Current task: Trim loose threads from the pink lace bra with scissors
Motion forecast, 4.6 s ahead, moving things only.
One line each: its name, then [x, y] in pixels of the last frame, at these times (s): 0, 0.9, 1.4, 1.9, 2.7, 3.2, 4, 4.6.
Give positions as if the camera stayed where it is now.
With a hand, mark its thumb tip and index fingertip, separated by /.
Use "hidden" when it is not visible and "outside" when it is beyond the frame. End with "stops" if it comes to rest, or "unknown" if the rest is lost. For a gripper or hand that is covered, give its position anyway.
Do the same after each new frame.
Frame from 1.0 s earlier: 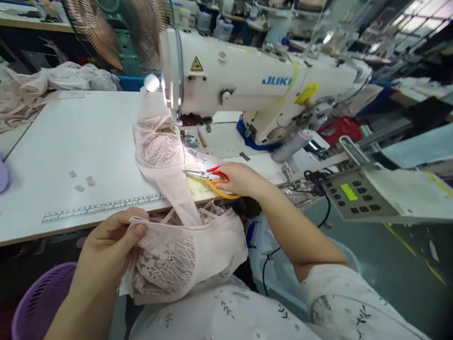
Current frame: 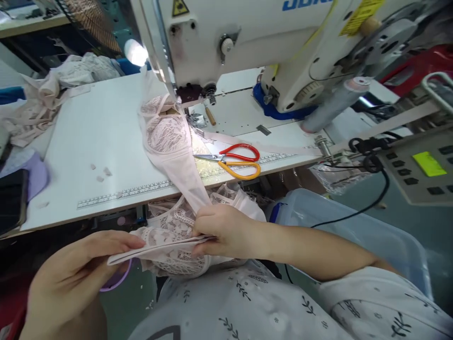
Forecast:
pink lace bra: [173, 251] [171, 270] [168, 261] [165, 252] [173, 251] [175, 250] [178, 256] [188, 263]
left hand: [127, 258]/[133, 253] [141, 299]/[142, 317] unknown
right hand: [191, 257]/[200, 243] [203, 282]/[219, 274] unknown

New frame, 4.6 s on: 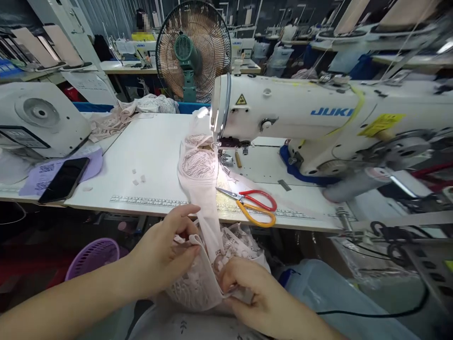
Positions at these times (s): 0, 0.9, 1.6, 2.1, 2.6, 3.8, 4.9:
pink lace bra: [198, 281] [203, 298] [204, 293] [203, 291] [197, 285] [185, 260] [201, 263]
left hand: [191, 243]/[200, 212] [203, 258]/[212, 262] [210, 251]/[211, 265] [201, 242]/[202, 259] [208, 246]/[195, 256] [171, 221]/[166, 218] unknown
right hand: [230, 301]/[227, 302] [230, 267]/[220, 274] [216, 256]/[218, 258] [211, 246]/[220, 238] [206, 237]/[216, 227] [217, 263]/[212, 255] [269, 274]/[266, 267]

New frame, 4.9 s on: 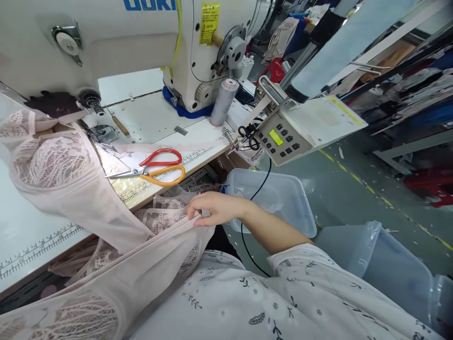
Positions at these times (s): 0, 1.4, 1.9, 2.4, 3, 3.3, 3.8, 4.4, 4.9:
pink lace bra: [124, 288] outside [111, 314] [99, 285] [71, 297] [64, 306] [64, 314] [68, 311] [72, 305]
right hand: [195, 227]/[192, 222] [242, 275]/[241, 268] [215, 223]/[219, 221] [196, 209]/[197, 205] [128, 261]/[123, 253] [118, 265]/[126, 267] [126, 266]/[127, 265] [122, 276]/[109, 279] [124, 269]/[115, 272]

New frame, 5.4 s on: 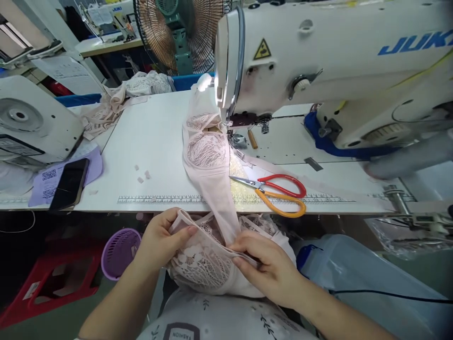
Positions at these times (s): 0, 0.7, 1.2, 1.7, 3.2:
pink lace bra: [204, 260] [196, 263] [196, 285] [203, 318] [204, 280]
left hand: [196, 225]/[190, 228] [173, 226]/[178, 233] unknown
right hand: [237, 256]/[228, 258] [238, 270]/[222, 265] [231, 284]/[231, 289] outside [237, 284]/[235, 283]

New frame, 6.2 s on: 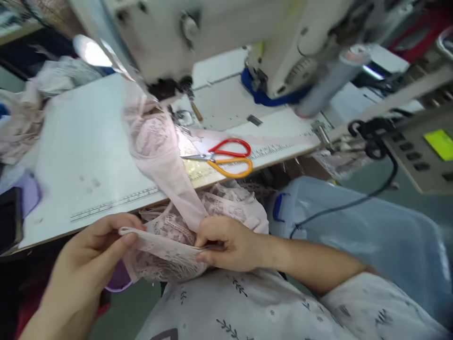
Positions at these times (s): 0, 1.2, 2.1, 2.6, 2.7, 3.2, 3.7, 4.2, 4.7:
red and yellow handled scissors: [218, 158] [218, 158] [219, 162] [213, 224] [213, 224] [217, 224] [221, 221] [221, 217] [217, 220]
pink lace bra: [164, 257] [173, 268] [164, 263] [161, 268] [161, 270] [164, 269] [163, 268] [167, 267] [165, 264]
right hand: [198, 258]/[202, 259] [172, 226]/[172, 229] [235, 166]/[226, 161] [210, 267]/[227, 226] [208, 269]/[227, 227] [209, 266]/[229, 228] [215, 240]/[228, 229] [210, 233]/[229, 224] [207, 243]/[226, 221]

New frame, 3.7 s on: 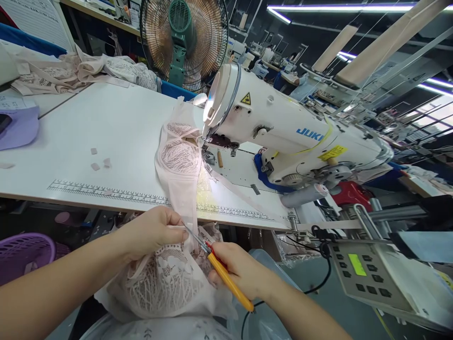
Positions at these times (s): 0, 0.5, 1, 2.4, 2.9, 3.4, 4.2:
red and yellow handled scissors: [214, 258] [216, 253] [216, 255] [267, 265] [285, 300] [243, 286] [224, 261]
pink lace bra: [166, 283] [170, 283] [178, 278] [181, 281] [221, 329] [216, 332] [210, 268]
left hand: [192, 237]/[188, 245] [193, 237]/[186, 247] [177, 237]/[182, 235] unknown
right hand: [205, 275]/[222, 268] [205, 265]/[223, 263] [207, 273]/[227, 259] [252, 274]/[249, 266] [272, 323]/[266, 298] [243, 294]/[253, 292] [229, 269]/[237, 264]

